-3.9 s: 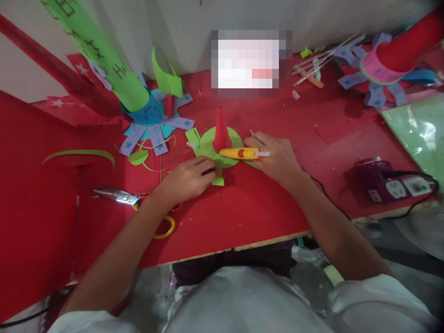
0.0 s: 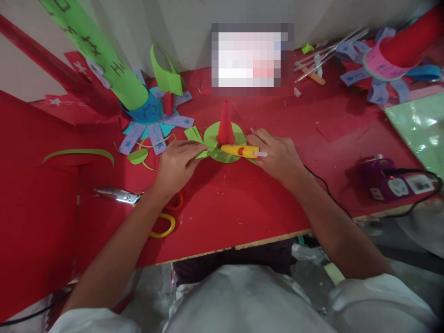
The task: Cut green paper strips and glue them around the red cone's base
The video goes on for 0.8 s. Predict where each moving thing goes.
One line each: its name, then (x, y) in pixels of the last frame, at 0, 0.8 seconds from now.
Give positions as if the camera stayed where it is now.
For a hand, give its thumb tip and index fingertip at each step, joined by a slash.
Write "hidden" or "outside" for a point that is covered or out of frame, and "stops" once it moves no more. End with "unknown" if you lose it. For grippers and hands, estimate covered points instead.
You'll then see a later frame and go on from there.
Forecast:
yellow hot glue gun: (244, 152) (255, 149)
left hand: (198, 155)/(208, 150) (209, 164)/(219, 163)

